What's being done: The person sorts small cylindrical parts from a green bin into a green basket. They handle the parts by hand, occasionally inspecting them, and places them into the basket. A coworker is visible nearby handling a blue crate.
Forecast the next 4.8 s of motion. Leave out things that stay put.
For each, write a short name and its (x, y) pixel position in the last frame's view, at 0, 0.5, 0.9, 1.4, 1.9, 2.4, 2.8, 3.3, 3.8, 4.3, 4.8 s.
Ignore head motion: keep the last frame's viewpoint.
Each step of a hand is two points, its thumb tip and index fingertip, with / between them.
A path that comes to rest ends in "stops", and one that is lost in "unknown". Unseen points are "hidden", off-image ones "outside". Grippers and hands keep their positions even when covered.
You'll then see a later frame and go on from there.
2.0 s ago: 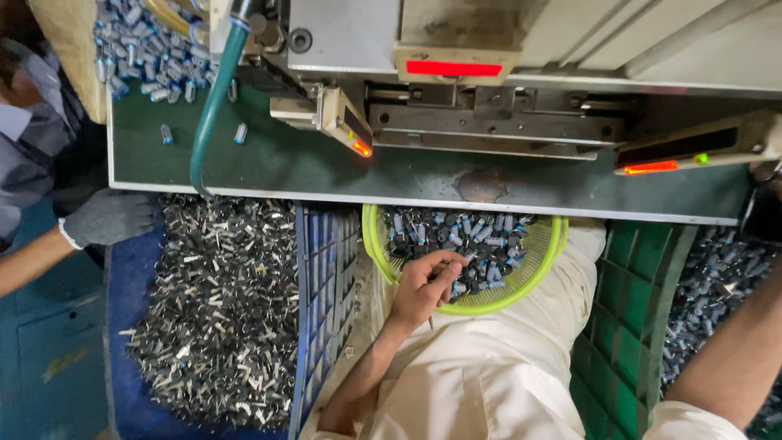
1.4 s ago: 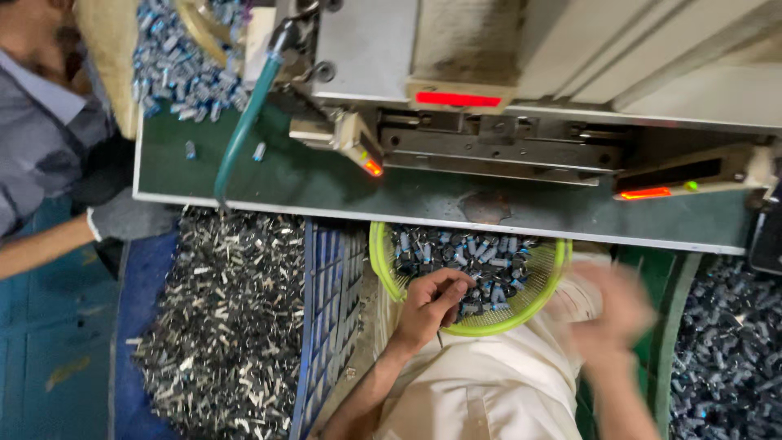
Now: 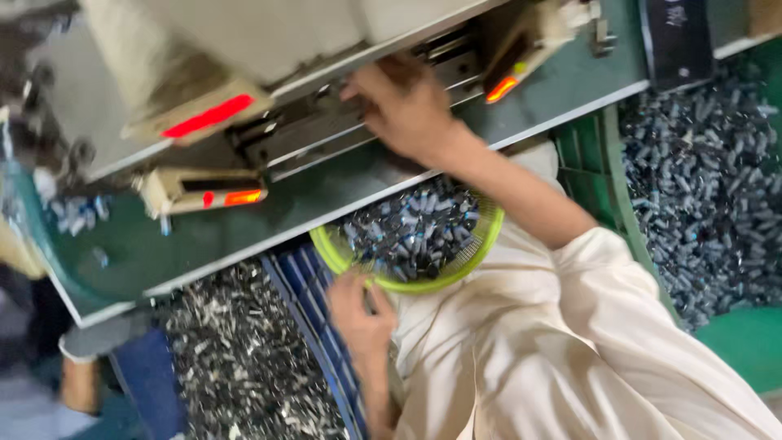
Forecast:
small grey-blue cylindrical part: hidden hidden (381, 245) (398, 226) (412, 232) (370, 69) hidden hidden hidden hidden hidden
small grey-blue cylindrical part: hidden hidden hidden hidden hidden hidden (393, 252) (412, 244) hidden hidden hidden
left hand: (366, 281)/(358, 268) (382, 269)/(376, 236) (372, 264)/(363, 243) (406, 241)/(390, 235) (398, 287)/(397, 279) (368, 276)/(370, 269) (378, 280)/(371, 271) (396, 271)/(394, 262) (379, 289)/(373, 275) (413, 225)/(398, 222) (412, 257)/(405, 253)
right hand: (372, 109)/(343, 81) (407, 189)/(396, 193) (393, 262)/(380, 232) (406, 222)/(392, 218) (414, 222)/(420, 210) (390, 68)/(366, 61) (406, 241)/(397, 230) (422, 243)/(431, 222) unknown

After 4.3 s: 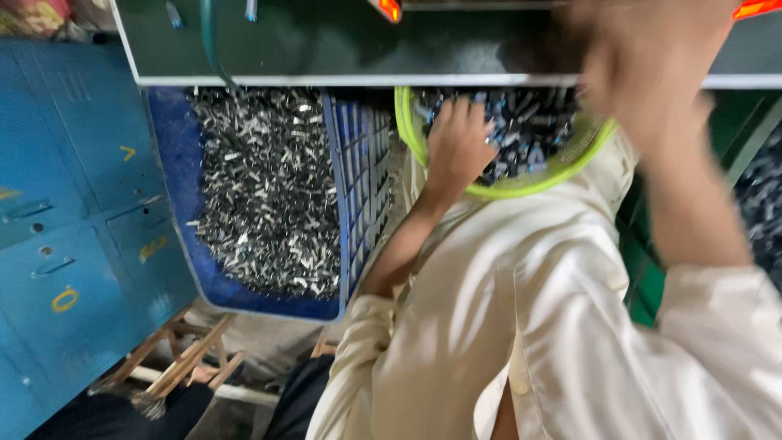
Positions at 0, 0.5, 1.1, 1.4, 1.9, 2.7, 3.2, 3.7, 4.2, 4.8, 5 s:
small grey-blue cylindrical part: hidden (486, 145) (517, 125) hidden hidden hidden hidden hidden hidden hidden hidden
small grey-blue cylindrical part: hidden hidden hidden hidden hidden hidden hidden hidden (500, 137) (499, 139) (538, 122)
left hand: (493, 123)/(480, 113) (489, 153)/(484, 145) (471, 176)/(473, 166) (454, 146)/(447, 138) (443, 152)/(460, 162) (470, 163)/(482, 148) (476, 180)/(477, 160) (504, 134)/(499, 128) (470, 149)/(470, 135) (480, 171)/(493, 158) (470, 169)/(473, 164)
right hand: (615, 42)/(619, 28) (497, 133)/(497, 126) (515, 127)/(531, 119) outside outside (507, 136)/(525, 125) unknown

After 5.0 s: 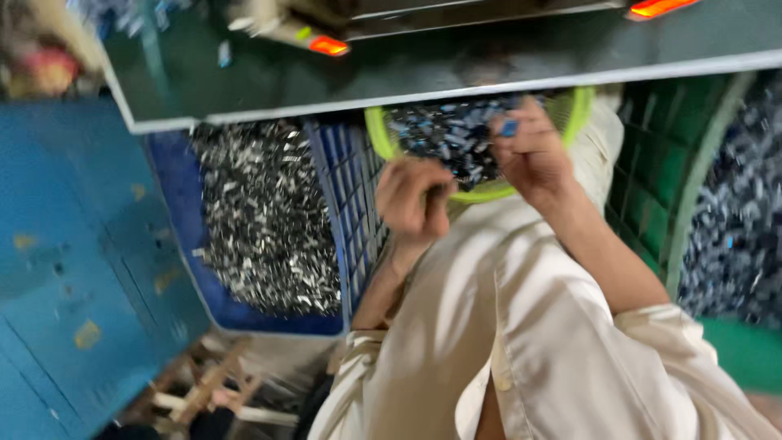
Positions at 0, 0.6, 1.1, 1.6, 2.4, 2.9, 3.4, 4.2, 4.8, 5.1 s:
small grey-blue cylindrical part: hidden hidden (437, 157) (472, 154) (459, 151) hidden hidden hidden hidden hidden
left hand: (441, 178)/(442, 175) (415, 170)/(433, 175) (438, 160)/(431, 148) (456, 157)/(446, 145) (448, 179)/(441, 164) (405, 175)/(403, 175) (467, 113)/(456, 104) (462, 157)/(457, 145) (422, 166)/(416, 159) (403, 183)/(413, 180)
right hand: (504, 141)/(523, 115) outside (563, 15)/(547, 18) (486, 151)/(503, 138) (472, 151)/(487, 139) unknown

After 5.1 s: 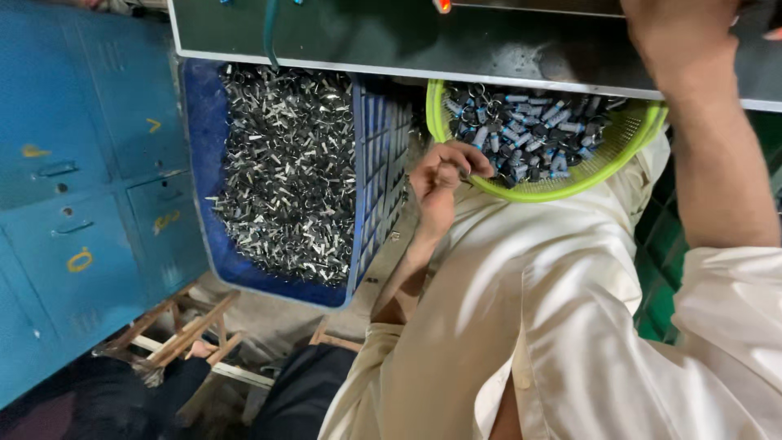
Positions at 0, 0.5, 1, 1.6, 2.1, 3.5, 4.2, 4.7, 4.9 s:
small grey-blue cylindrical part: hidden (518, 148) (538, 160) hidden hidden hidden hidden hidden hidden
small grey-blue cylindrical part: hidden hidden hidden hidden hidden hidden (547, 136) (661, 29) hidden
left hand: (456, 163)/(465, 163) (495, 171)/(490, 166) (520, 171)/(518, 155) (458, 159)/(481, 159) (542, 136)/(532, 126) (459, 142)/(485, 160) (531, 146)/(526, 142) (453, 172)/(460, 160) (499, 162)/(499, 150)

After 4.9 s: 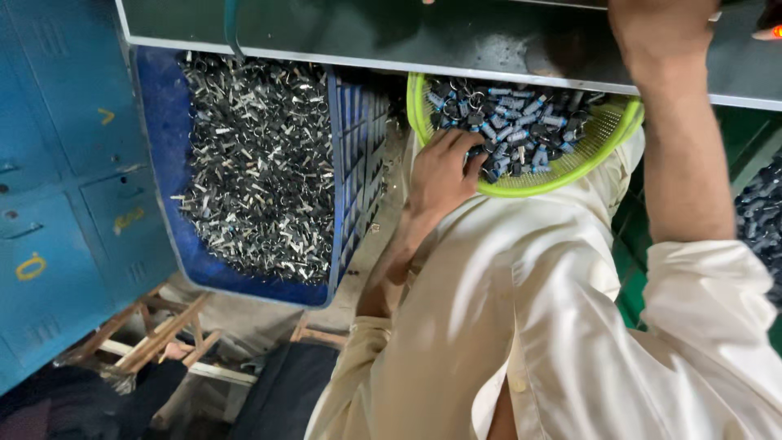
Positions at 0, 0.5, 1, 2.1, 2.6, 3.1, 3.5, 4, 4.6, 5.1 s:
small grey-blue cylindrical part: hidden hidden hidden (467, 139) (504, 143) (524, 130) hidden hidden hidden hidden
left hand: (481, 157)/(481, 144) (473, 126)/(487, 110) (501, 154)/(502, 142) (467, 149)/(452, 146) (500, 153)/(499, 134) (495, 162)/(503, 140) (478, 129)/(497, 141) (477, 141)/(472, 119) (497, 172)/(488, 132) (492, 156)/(490, 155)

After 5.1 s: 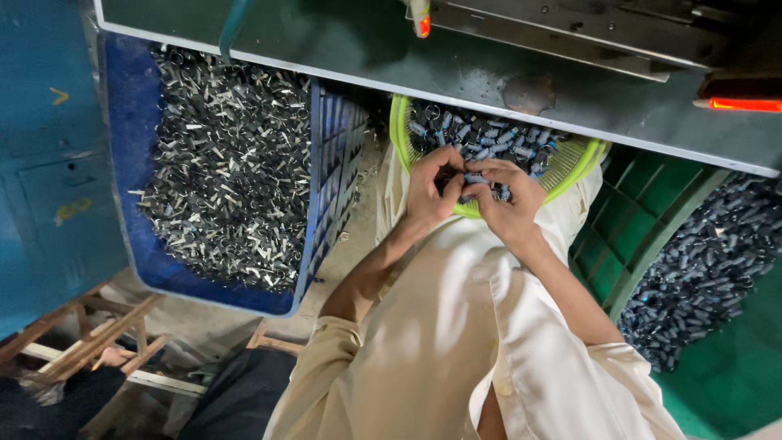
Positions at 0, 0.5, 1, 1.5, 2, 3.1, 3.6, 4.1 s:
small grey-blue cylindrical part: hidden (458, 158) (459, 175) (488, 176) (621, 48) hidden hidden hidden
small grey-blue cylindrical part: hidden hidden hidden hidden hidden (496, 187) (581, 100) hidden
tangled bunch of black and blue parts: hidden hidden hidden hidden hidden hidden (406, 153) (440, 179)
left hand: (462, 179)/(460, 177) (446, 174)/(441, 172) (448, 183)/(425, 178) (478, 182)/(472, 174) (463, 180)/(469, 175) (467, 195)/(476, 185) (472, 200)/(469, 195) (457, 250)/(449, 247)
right hand: (477, 176)/(491, 173) outside (462, 179)/(469, 160) (493, 180)/(502, 173) (629, 52)/(650, 49) (498, 191)/(521, 181) (577, 105)/(623, 98) (615, 51)/(597, 56)

